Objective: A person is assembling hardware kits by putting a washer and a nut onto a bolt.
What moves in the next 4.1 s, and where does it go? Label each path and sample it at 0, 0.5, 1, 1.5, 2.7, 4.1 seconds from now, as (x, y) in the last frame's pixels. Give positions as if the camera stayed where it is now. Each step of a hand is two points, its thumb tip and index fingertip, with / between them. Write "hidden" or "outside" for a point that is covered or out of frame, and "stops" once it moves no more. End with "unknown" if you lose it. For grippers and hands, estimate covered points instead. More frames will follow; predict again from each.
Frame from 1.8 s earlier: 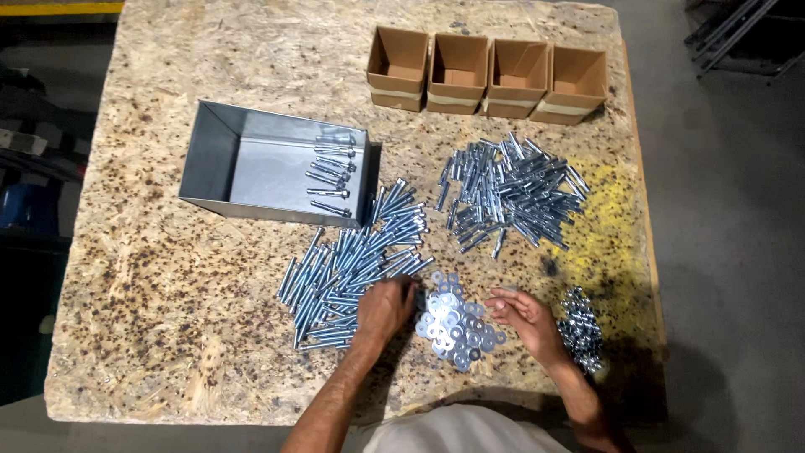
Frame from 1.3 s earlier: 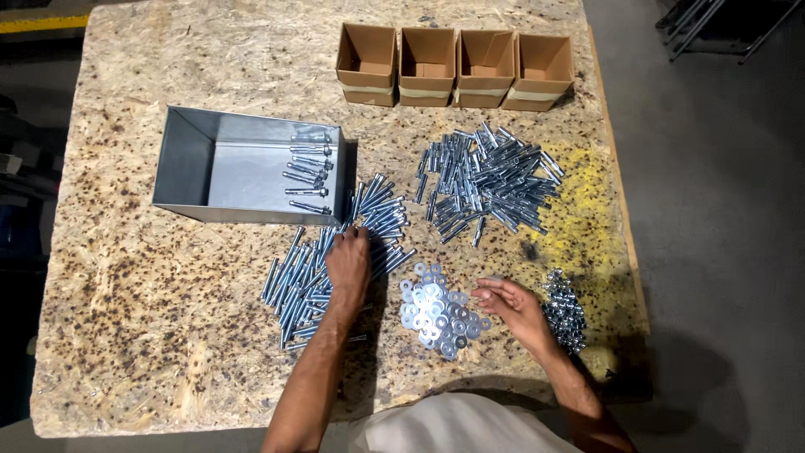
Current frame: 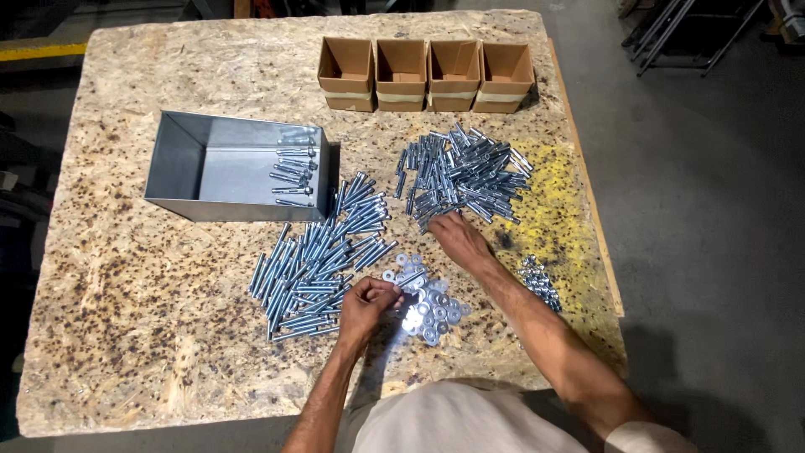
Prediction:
steel bolt: (410, 279) (415, 256) (417, 273) (413, 278) (426, 293) (403, 286)
metal anchor sleeve: hidden (448, 236) (449, 260) (429, 275) (438, 287) (417, 280)
flat steel washer: hidden hidden hidden hidden (454, 278) (434, 274)
left hand: (400, 290)/(393, 285) (404, 271)/(396, 265) (404, 286)/(398, 280) (408, 282)/(404, 265) (415, 299)/(421, 279) (402, 296)/(399, 279)
right hand: (435, 234)/(432, 227) (450, 237)/(459, 220) (456, 264)/(461, 243) (433, 282)/(435, 252) (454, 283)/(451, 269) (440, 280)/(442, 271)

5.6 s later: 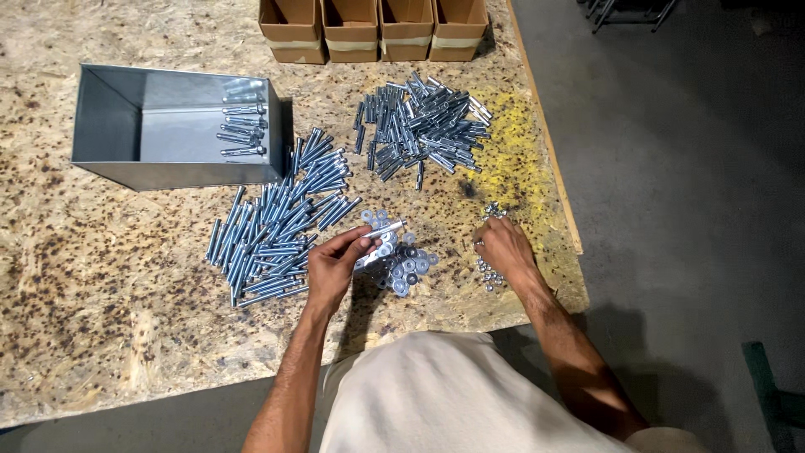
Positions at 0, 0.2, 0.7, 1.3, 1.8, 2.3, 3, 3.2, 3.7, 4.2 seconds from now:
steel bolt: (376, 233) (376, 232) (381, 231) (385, 232) (388, 231) (393, 235) (197, 128) (214, 143) hidden hidden
metal anchor sleeve: (387, 228) (388, 227) (392, 227) (398, 228) (400, 227) (407, 228) (209, 123) (225, 144) hidden hidden
flat steel washer: (401, 224) (401, 223) (405, 224) (413, 223) (414, 222) (421, 221) (223, 118) hidden hidden hidden
small hex nut: hidden (478, 242) (435, 220) (419, 223) (419, 221) (424, 220) (227, 117) hidden hidden hidden
left hand: (367, 240)/(366, 225) (368, 239)/(367, 224) (373, 240)/(372, 224) (380, 237)/(376, 223) (380, 237)/(377, 222) (384, 250)/(388, 234) (186, 140)/(186, 132) (193, 145)/(187, 136) (220, 138)/(217, 135) (196, 103)/(203, 88)
right hand: (476, 247)/(477, 242) (474, 247)/(474, 242) (440, 227)/(436, 213) (423, 222)/(421, 222) (432, 213)/(436, 229) (426, 224)/(423, 214) (437, 226)/(432, 216) stops

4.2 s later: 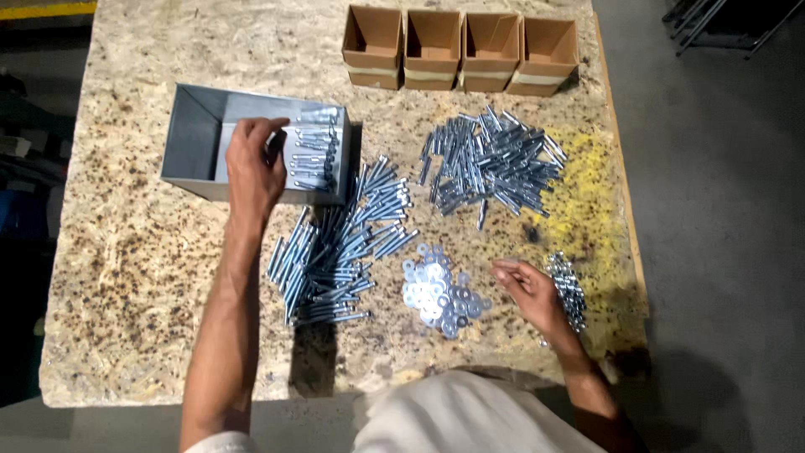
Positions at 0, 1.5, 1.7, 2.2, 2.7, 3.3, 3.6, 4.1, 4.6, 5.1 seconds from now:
steel bolt: hidden (435, 293) (435, 318) (440, 317) (442, 314) (442, 295) (462, 294) (433, 285) (434, 292) (437, 292)
metal anchor sleeve: (482, 215) (482, 215) (486, 209) (486, 243) (492, 292) (478, 296) (479, 296) (446, 280) (445, 287) (448, 288)
left hand: (281, 139)/(290, 125) (429, 273)/(430, 257) (438, 297)/(434, 280) (440, 293)/(432, 275) (433, 293)/(425, 279) (430, 292)/(418, 282) (464, 303)/(453, 289) (424, 289)/(415, 283) (422, 293)/(414, 285) (429, 295)/(420, 285)
right hand: (498, 274)/(495, 262) (492, 256)/(493, 249) (480, 225)/(492, 212) (488, 259)/(489, 242) (490, 304)/(497, 294) (481, 308)/(482, 296) (472, 304)/(479, 294) (529, 270)/(529, 256) (494, 318)/(496, 305) (491, 309)/(493, 300)

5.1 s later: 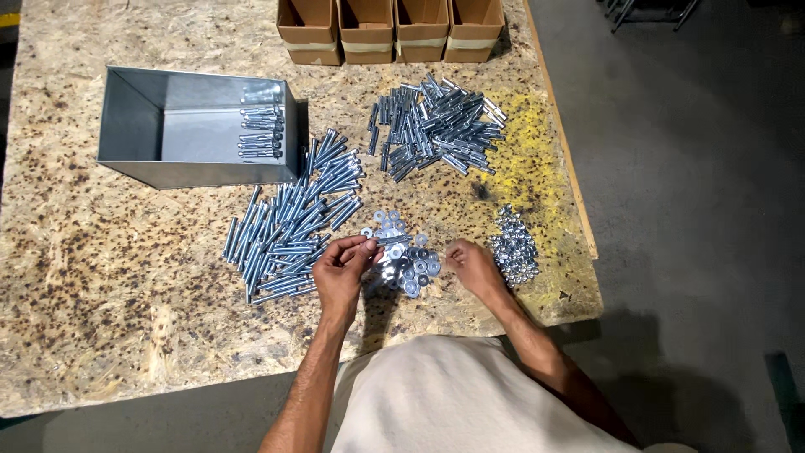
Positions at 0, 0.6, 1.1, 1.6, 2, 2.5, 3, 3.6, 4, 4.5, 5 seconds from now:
steel bolt: (382, 242) (394, 241) (397, 242) (381, 239) (385, 238) (397, 240) (397, 240) (397, 240) (404, 238) (339, 186) (237, 137)
metal anchor sleeve: (395, 239) (407, 239) (411, 240) (393, 235) (399, 236) (410, 237) (412, 238) (413, 238) (419, 233) (354, 185) (251, 137)
flat steel washer: (449, 260) (423, 236) (427, 238) (406, 233) (413, 233) (425, 236) (429, 235) (430, 236) (436, 229) (370, 186) hidden
small hex nut: hidden hidden hidden hidden (460, 234) (431, 235) (434, 233) (435, 235) (440, 228) (374, 186) hidden
left hand: (374, 243)/(367, 238) (383, 241)/(375, 236) (385, 243)/(380, 236) (367, 240)/(366, 233) (372, 239)/(369, 232) (384, 242)/(378, 233) (386, 242)/(380, 232) (387, 244)/(381, 235) (399, 242)/(391, 236) (325, 193)/(330, 180) (210, 133)/(209, 128)
right hand: (446, 263)/(446, 255) (418, 248)/(428, 231) (422, 248)/(431, 218) (486, 255)/(486, 250) (457, 244)/(459, 231) (436, 243)/(436, 233) (439, 238)/(436, 227) (439, 236)/(436, 230) (444, 234)/(439, 222) (439, 222)/(440, 202) (448, 215)/(447, 204)

